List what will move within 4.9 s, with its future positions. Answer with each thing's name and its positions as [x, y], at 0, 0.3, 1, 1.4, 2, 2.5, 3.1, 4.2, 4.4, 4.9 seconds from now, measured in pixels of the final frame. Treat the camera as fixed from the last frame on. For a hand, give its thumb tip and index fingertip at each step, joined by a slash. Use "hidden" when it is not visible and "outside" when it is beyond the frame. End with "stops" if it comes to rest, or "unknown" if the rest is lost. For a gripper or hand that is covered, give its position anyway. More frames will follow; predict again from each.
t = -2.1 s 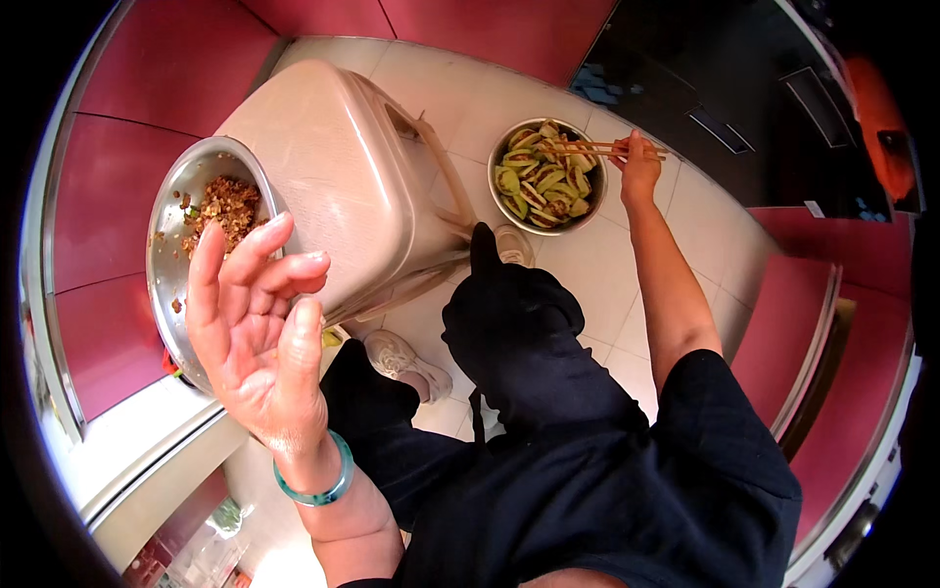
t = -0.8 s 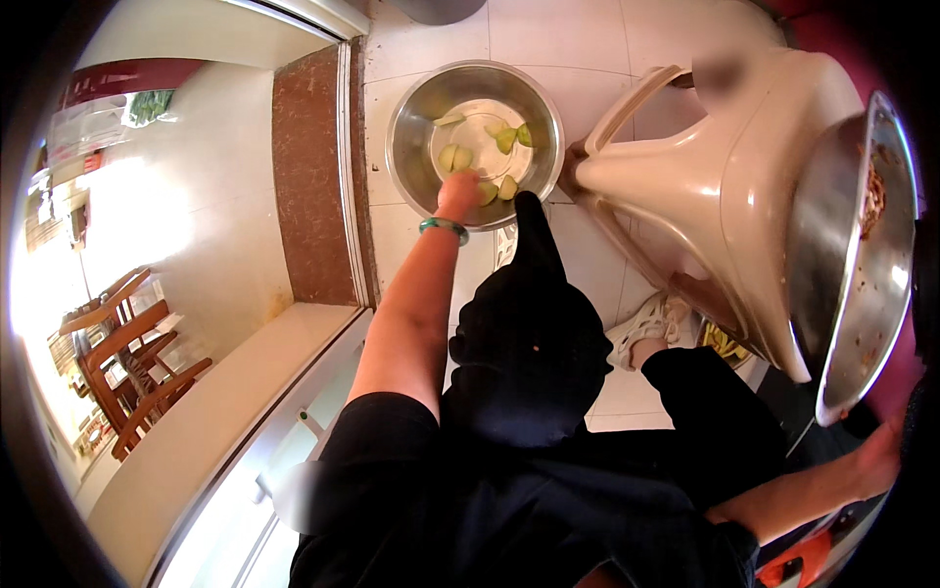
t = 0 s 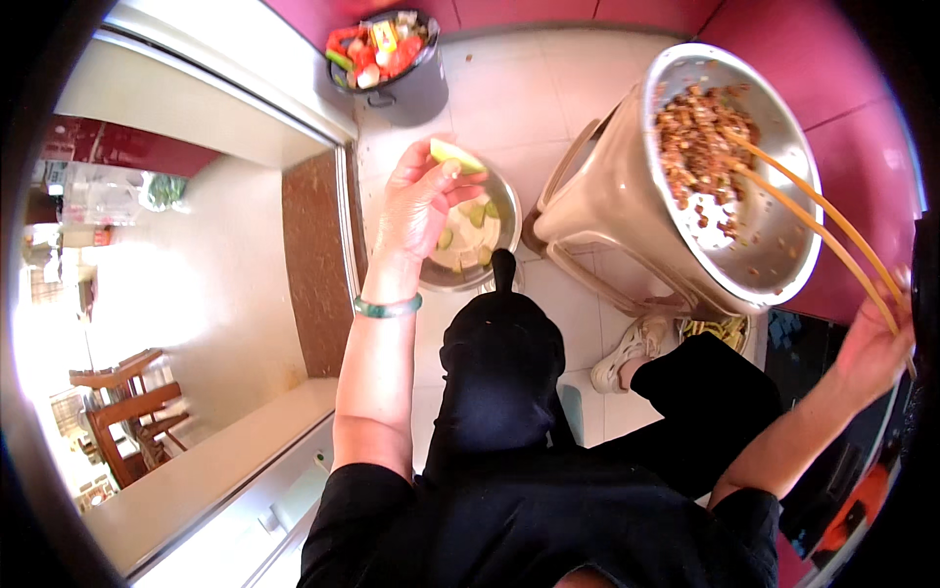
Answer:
pair of wooden chopsticks: [822, 223] [874, 301] [851, 252] [847, 250] [832, 253] [805, 231] [816, 237] [793, 214] [797, 207] [798, 216]
green slit eggplant slice: [457, 156] [874, 197] [859, 232] [847, 264] [730, 46] [693, 46] [676, 45] [660, 31] [632, 20] [640, 23]
left hand: [450, 165]/[450, 136] [800, 150]/[795, 91] [809, 214]/[824, 186] [804, 203]/[813, 203] [622, 11]/[664, 5] [611, 21]/[640, 17] [604, 25]/[631, 18] [578, 14]/[610, 15] [559, 6]/[588, 8] [568, 7]/[596, 11]
right hand: [911, 327]/[904, 301] [884, 306]/[877, 285] [829, 233]/[838, 217] [826, 232]/[832, 218] [870, 250]/[848, 243] [851, 228]/[828, 223] [855, 222]/[834, 228] [851, 215]/[829, 224] [860, 221]/[839, 227] [836, 197]/[812, 204]

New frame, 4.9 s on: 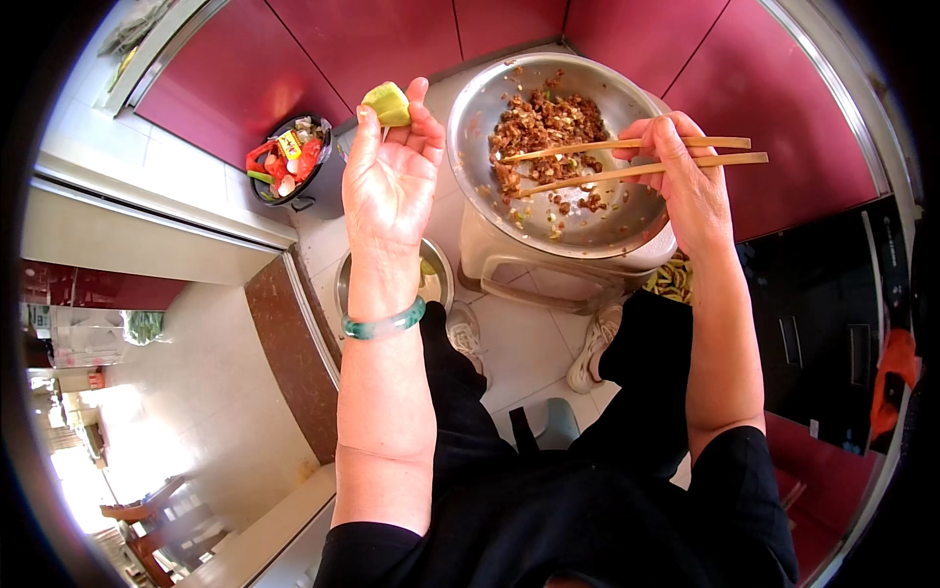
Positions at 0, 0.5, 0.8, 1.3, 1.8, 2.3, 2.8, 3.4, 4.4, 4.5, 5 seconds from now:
pair of wooden chopsticks: [634, 159] [632, 155] [647, 153] [600, 223] [650, 169] [740, 156] [734, 154] [738, 167] [726, 143] stops
green slit eggplant slice: [386, 104] [390, 101] [388, 103] [401, 112] [401, 111] [524, 106] [593, 122] [586, 123] [580, 116] [585, 119] [584, 123]
left hand: [361, 106]/[389, 92] [363, 106]/[391, 90] [360, 109]/[392, 88] [374, 115]/[402, 99] [378, 113]/[403, 99] [499, 100]/[516, 85] [565, 111]/[597, 101] [552, 113]/[593, 109] [550, 108]/[583, 98] [559, 113]/[585, 101] [556, 118]/[578, 103]
right hand: [665, 118]/[646, 140] [662, 114]/[645, 134] [670, 114]/[654, 135] [558, 225]/[582, 213] [698, 144]/[677, 161] [837, 178]/[804, 182] [815, 162]/[790, 173] [823, 170]/[797, 179] [826, 169]/[803, 170] stops

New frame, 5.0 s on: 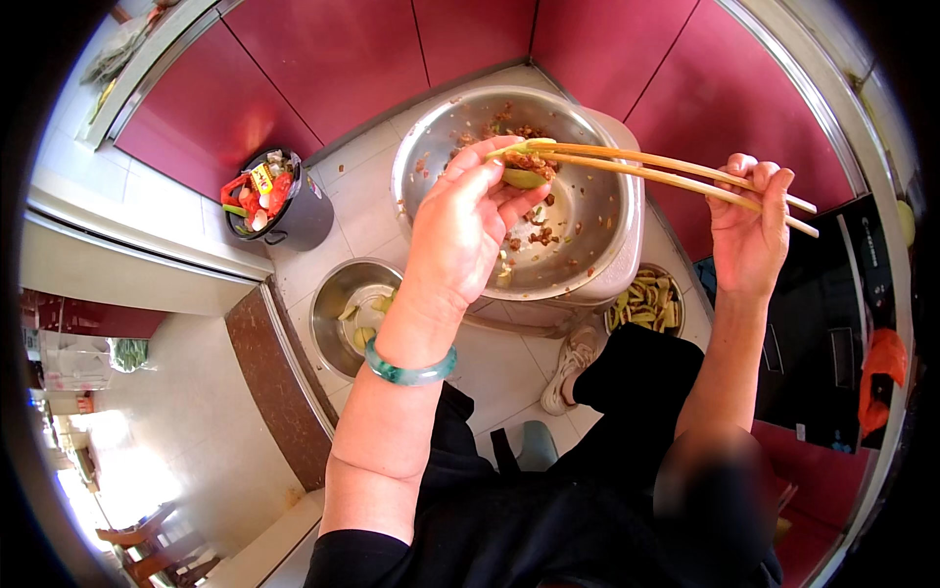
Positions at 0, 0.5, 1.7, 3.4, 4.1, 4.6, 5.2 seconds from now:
pair of wooden chopsticks: [676, 173] [670, 183] [658, 171] [678, 153] [631, 164] [632, 159] [643, 156]
green slit eggplant slice: [523, 162] [525, 170] [528, 165] [515, 155] [503, 131] [501, 133] [508, 142]
left hand: [493, 160]/[518, 140] [491, 158]/[520, 142] [487, 159]/[520, 140] [473, 152]/[517, 134] [481, 142]/[520, 114] [469, 141]/[506, 117] [476, 154]/[495, 107]
right hand: [790, 176]/[761, 187] [782, 170]/[752, 190] [762, 154]/[739, 173] [777, 165]/[758, 178] [725, 165]/[704, 178] [732, 162]/[710, 176] [751, 163]/[725, 175]

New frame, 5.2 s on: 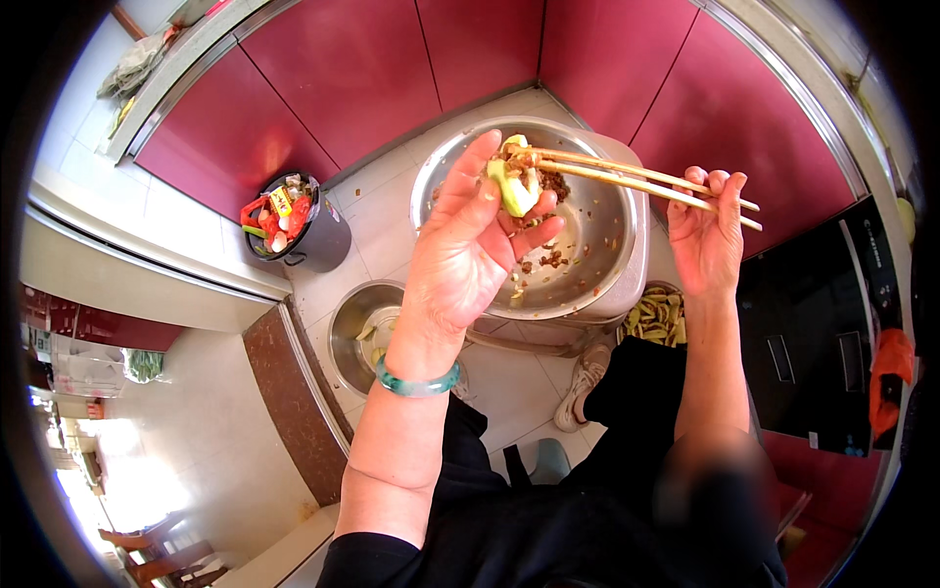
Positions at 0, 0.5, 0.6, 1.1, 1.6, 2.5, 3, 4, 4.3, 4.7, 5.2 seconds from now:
pair of wooden chopsticks: [643, 179] [670, 200] [674, 211] [663, 199] [647, 184] [623, 169] [628, 174] [645, 189] [650, 190] [656, 202] [660, 191]
green slit eggplant slice: [515, 175] [513, 181] [510, 181] [512, 181] [522, 184] [514, 163] [504, 157] [509, 175] [506, 175] [529, 187] [538, 190]
left hand: [487, 187]/[503, 142] [507, 197]/[500, 148] [507, 196]/[498, 149] [523, 205]/[509, 154] [519, 209]/[512, 154] [498, 193]/[488, 141] [489, 190]/[476, 137] [524, 202]/[503, 151] [524, 197]/[506, 152] [542, 215]/[534, 167] [539, 213]/[536, 162]
right hand: [746, 179]/[720, 193] [794, 235]/[757, 232] [802, 262]/[760, 250] [795, 208]/[762, 217] [749, 186]/[725, 200] [713, 187]/[692, 204] [714, 190]/[694, 207] [747, 185]/[725, 200] [757, 189]/[731, 201] [770, 187]/[742, 203] [756, 183]/[736, 200]

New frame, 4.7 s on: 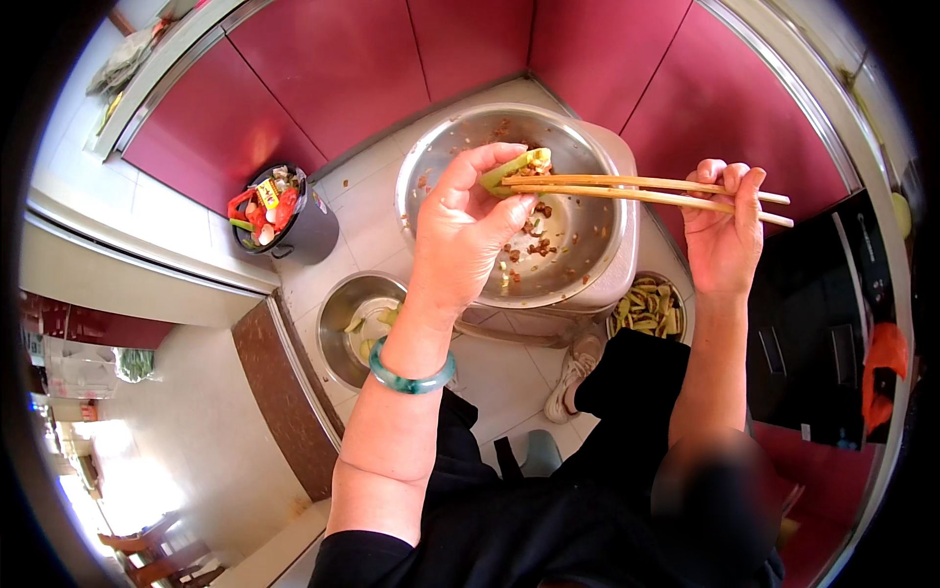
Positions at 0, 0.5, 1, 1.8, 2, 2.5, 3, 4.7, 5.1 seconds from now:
pair of wooden chopsticks: [646, 188] [651, 178] [619, 161] [718, 207] [742, 248] [767, 306] [689, 362] hidden hidden
green slit eggplant slice: [515, 172] [525, 174] [520, 160] [550, 181] [609, 221] [697, 243] [655, 338] hidden hidden
left hand: [529, 200]/[520, 152] [526, 198]/[523, 146] [509, 183]/[503, 133] [555, 217]/[541, 142] [602, 251]/[596, 164] [676, 279]/[673, 190] [602, 212]/[588, 131] [399, 321]/[394, 316] [404, 355]/[400, 353]
right hand: [764, 175]/[735, 191] [749, 171]/[729, 187] [712, 178]/[691, 193] [821, 225]/[796, 231] [832, 246]/[805, 259] [817, 324]/[800, 330] [707, 358]/[696, 361] unknown

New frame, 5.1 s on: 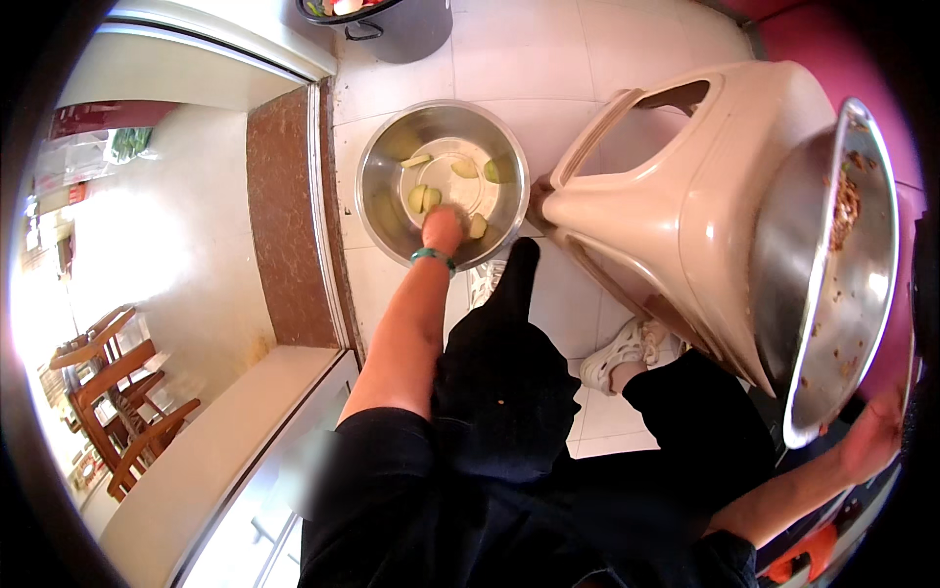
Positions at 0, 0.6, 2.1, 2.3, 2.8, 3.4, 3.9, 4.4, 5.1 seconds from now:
pair of wooden chopsticks: hidden [905, 354] hidden hidden hidden [895, 408] [887, 388] [896, 325] [904, 315]
green slit eggplant slice: [425, 197] [431, 192] [885, 278] [887, 288] [880, 293] [892, 274] [887, 153] [874, 133] [857, 95]
left hand: [461, 218]/[457, 213] [431, 195]/[427, 182] unknown

